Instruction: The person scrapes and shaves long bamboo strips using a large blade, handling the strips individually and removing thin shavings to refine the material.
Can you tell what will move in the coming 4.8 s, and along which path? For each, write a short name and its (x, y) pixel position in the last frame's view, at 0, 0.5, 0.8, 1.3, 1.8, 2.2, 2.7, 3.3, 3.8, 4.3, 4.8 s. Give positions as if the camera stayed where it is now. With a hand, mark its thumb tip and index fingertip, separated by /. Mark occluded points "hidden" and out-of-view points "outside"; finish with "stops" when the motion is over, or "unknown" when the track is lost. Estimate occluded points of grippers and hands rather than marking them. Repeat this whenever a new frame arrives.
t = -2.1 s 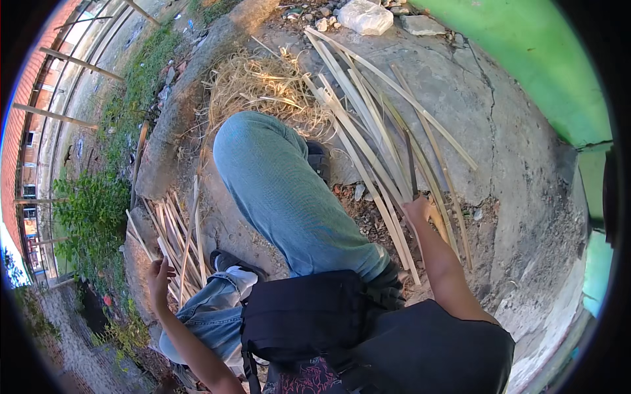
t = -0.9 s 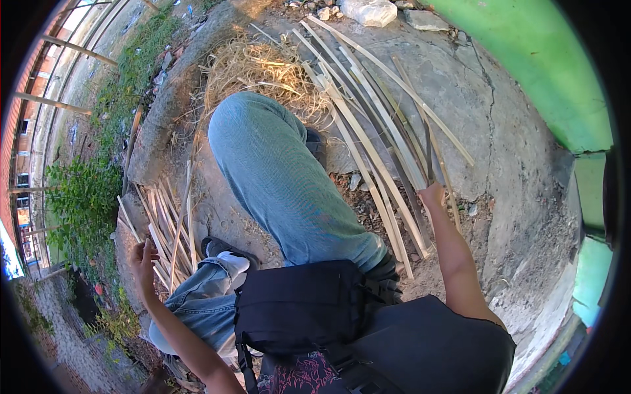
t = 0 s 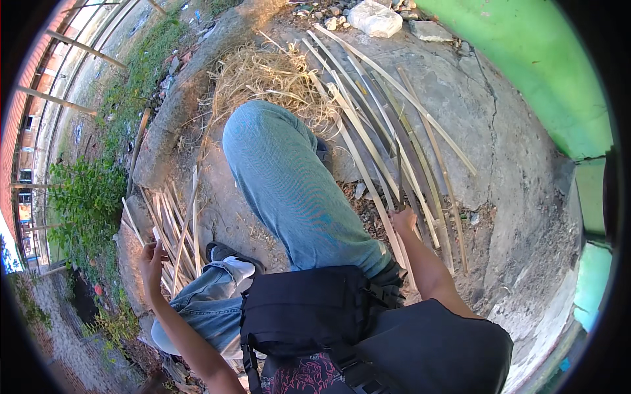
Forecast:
large dark knife: (400, 179) (442, 163) (462, 181) (471, 172) (501, 147) (525, 76) (93, 169) (153, 166) (207, 175) (196, 194) (192, 189)
long bamboo strip: (442, 164) (442, 164) (442, 164) (451, 173) (479, 161) (455, 105) (153, 202) (129, 251) (116, 246) (122, 271) (121, 282)
left hand: (158, 240)/(162, 244) (160, 243)/(163, 246) (164, 246)/(168, 252) (166, 242)/(169, 247) (159, 235)/(162, 238) (151, 235)/(153, 236) (87, 275)/(90, 227) (104, 271)/(103, 264) (126, 236)/(125, 232) (89, 274)/(100, 270) (90, 284)/(107, 283)
right hand: (390, 208)/(399, 208) (431, 189)/(435, 190) (448, 199)/(453, 203) (460, 201)/(466, 204) (519, 199)/(533, 197) (515, 174)/(538, 175) (177, 196)/(186, 164) (180, 189)/(201, 181) (217, 183)/(231, 170) (218, 205)/(217, 188) (220, 205)/(201, 183)

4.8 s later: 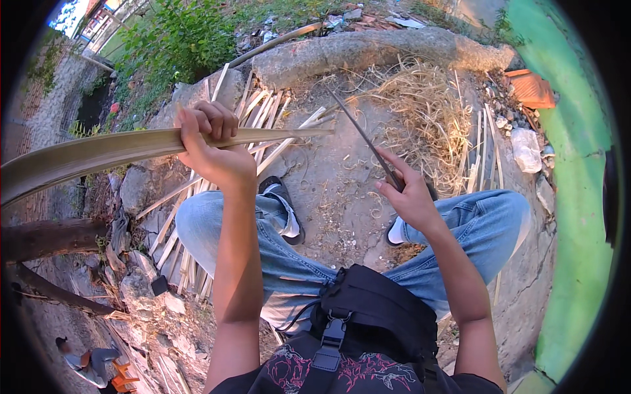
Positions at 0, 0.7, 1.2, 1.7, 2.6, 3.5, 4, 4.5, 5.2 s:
large dark knife: (369, 143) (332, 160) (305, 158) (323, 165) (351, 148) (344, 138) (357, 125) (340, 141) (305, 172)
long bamboo strip: (202, 139) (220, 164) (238, 176) (243, 168) (170, 133) (181, 56) (204, 36) (164, 137) (214, 161)
left hand: (182, 107)/(205, 128) (156, 140)/(184, 160) (141, 172)/(183, 185) (141, 162)/(179, 177) (150, 121)/(128, 116) (216, 79)/(206, 47) (238, 59)/(238, 31) (123, 102)/(108, 94) (84, 171)/(129, 178)
right hand: (380, 183)/(382, 148) (357, 193)/(349, 174) (338, 195)/(331, 180) (345, 196)/(339, 178) (359, 180)/(361, 165) (362, 177)/(359, 164) (371, 170)/(370, 157) (357, 181)/(354, 166) (331, 198)/(321, 179)

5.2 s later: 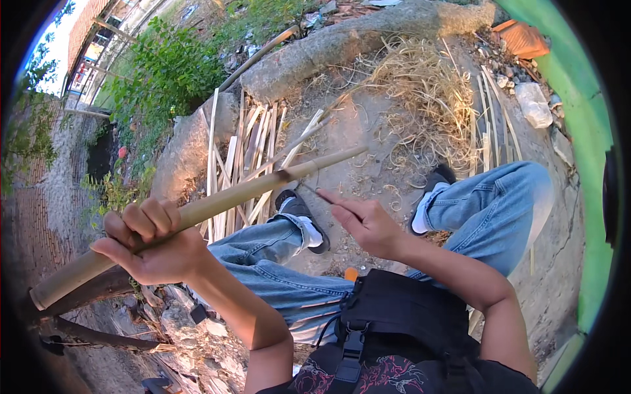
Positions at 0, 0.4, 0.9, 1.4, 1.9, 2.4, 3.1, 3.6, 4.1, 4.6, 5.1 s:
large dark knife: (309, 188) (332, 170) (280, 163) (333, 169) (332, 174) (325, 181) (346, 176) (308, 180) (369, 176) (332, 170) (293, 190)
long bamboo strip: (207, 208) (214, 206) (224, 204) (224, 202) (230, 203) (225, 210) (211, 202) (206, 191) (211, 188) (212, 198) (199, 203)
left hand: (94, 246)/(134, 242) (92, 242)/(132, 239) (92, 244)/(132, 247) (96, 240)/(134, 245) (91, 238)/(132, 244) (98, 240)/(136, 251) (97, 255)/(128, 234) (93, 254)/(128, 215) (95, 249)/(129, 223) (94, 225)/(126, 238) (94, 243)/(128, 238)
right hand: (339, 209)/(326, 191) (348, 195)/(342, 180) (338, 199)/(326, 182) (350, 198)/(344, 182) (349, 201)/(344, 185) (342, 212)/(336, 194) (356, 197)/(355, 186) (339, 205)/(332, 188) (374, 185)/(373, 181) (357, 199)/(354, 188) (340, 226)/(331, 206)

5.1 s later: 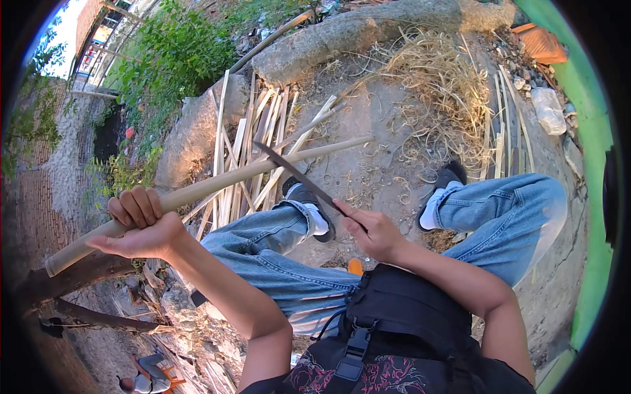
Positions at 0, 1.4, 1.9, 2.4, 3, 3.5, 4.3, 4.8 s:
large dark knife: (301, 178) (329, 166) (299, 167) (342, 161) (343, 178) (332, 183) (369, 189) (333, 169)
long bamboo strip: (202, 189) (207, 200) (212, 189) (212, 189) (206, 231) (211, 222) (208, 209) (188, 199)
left hand: (91, 230)/(127, 225) (90, 256)/(130, 228) (90, 220)/(134, 226) (92, 216)/(134, 225) (74, 264)/(118, 261) (78, 261)/(118, 267) (86, 232)/(120, 243) (56, 228)/(95, 213)
right hand: (348, 219)/(339, 197) (347, 198)/(345, 182) (341, 210)/(336, 188) (358, 188)/(355, 177) (359, 194)/(357, 186) (349, 217)/(341, 202) (367, 202)/(363, 193) (361, 197)/(356, 186)

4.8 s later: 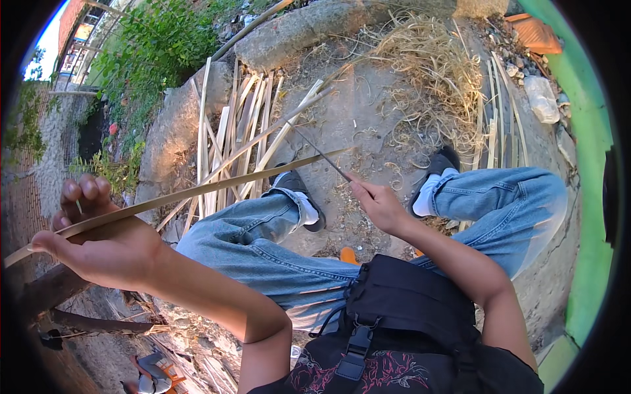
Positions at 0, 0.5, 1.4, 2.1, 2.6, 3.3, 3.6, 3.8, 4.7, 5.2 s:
large dark knife: (323, 156) (322, 159) (291, 166) (334, 158) (308, 176) (302, 158) (308, 155) (357, 172) (345, 176) (344, 175)
long bamboo strip: (168, 199) (164, 189) (139, 217) (134, 213) (140, 238) (172, 204) (177, 197) (182, 196) (183, 209) (179, 210)
left hand: (31, 248)/(68, 225) (40, 237)/(63, 211) (42, 268)/(67, 233) (41, 258)/(70, 226) (50, 288)/(79, 249) (48, 249)/(70, 231) (53, 245)/(73, 227) (57, 239)/(76, 224) (62, 231)/(82, 230) (62, 234)/(84, 234)
right hand: (354, 184)/(348, 172) (350, 191)/(342, 181) (343, 203)/(331, 190) (359, 188)/(354, 178) (338, 212)/(329, 188) (342, 188)/(335, 178) (347, 178)/(342, 170) (362, 178)/(359, 171) (354, 187)/(349, 180) (358, 184)/(356, 176)

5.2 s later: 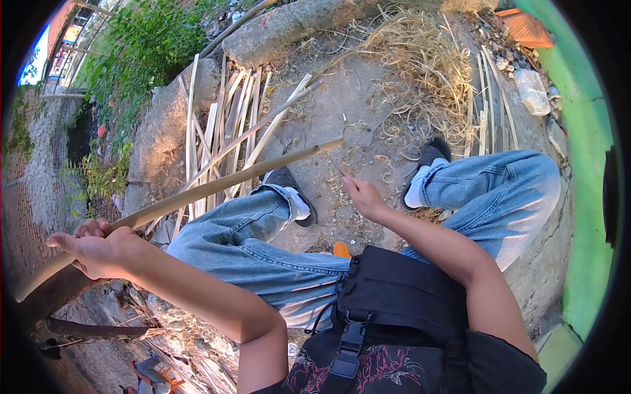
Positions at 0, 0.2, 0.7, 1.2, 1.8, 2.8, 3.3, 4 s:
large dark knife: (337, 167) (372, 175) (328, 164) (376, 169) (328, 159) (314, 168) (336, 169) (349, 166)
left hand: (50, 233)/(73, 232) (59, 224)/(83, 234) (64, 227)/(77, 231) (65, 225)/(79, 229) (60, 238)/(76, 241) (64, 226)/(86, 239) (61, 218)/(84, 237) (62, 218)/(82, 236)
right hand: (352, 176)/(349, 169) (363, 174)/(363, 173) (348, 179)/(347, 171) (368, 168)/(368, 170) (352, 174)/(350, 169) (336, 188)/(331, 179) (346, 186)/(340, 175) (351, 181)/(348, 173)

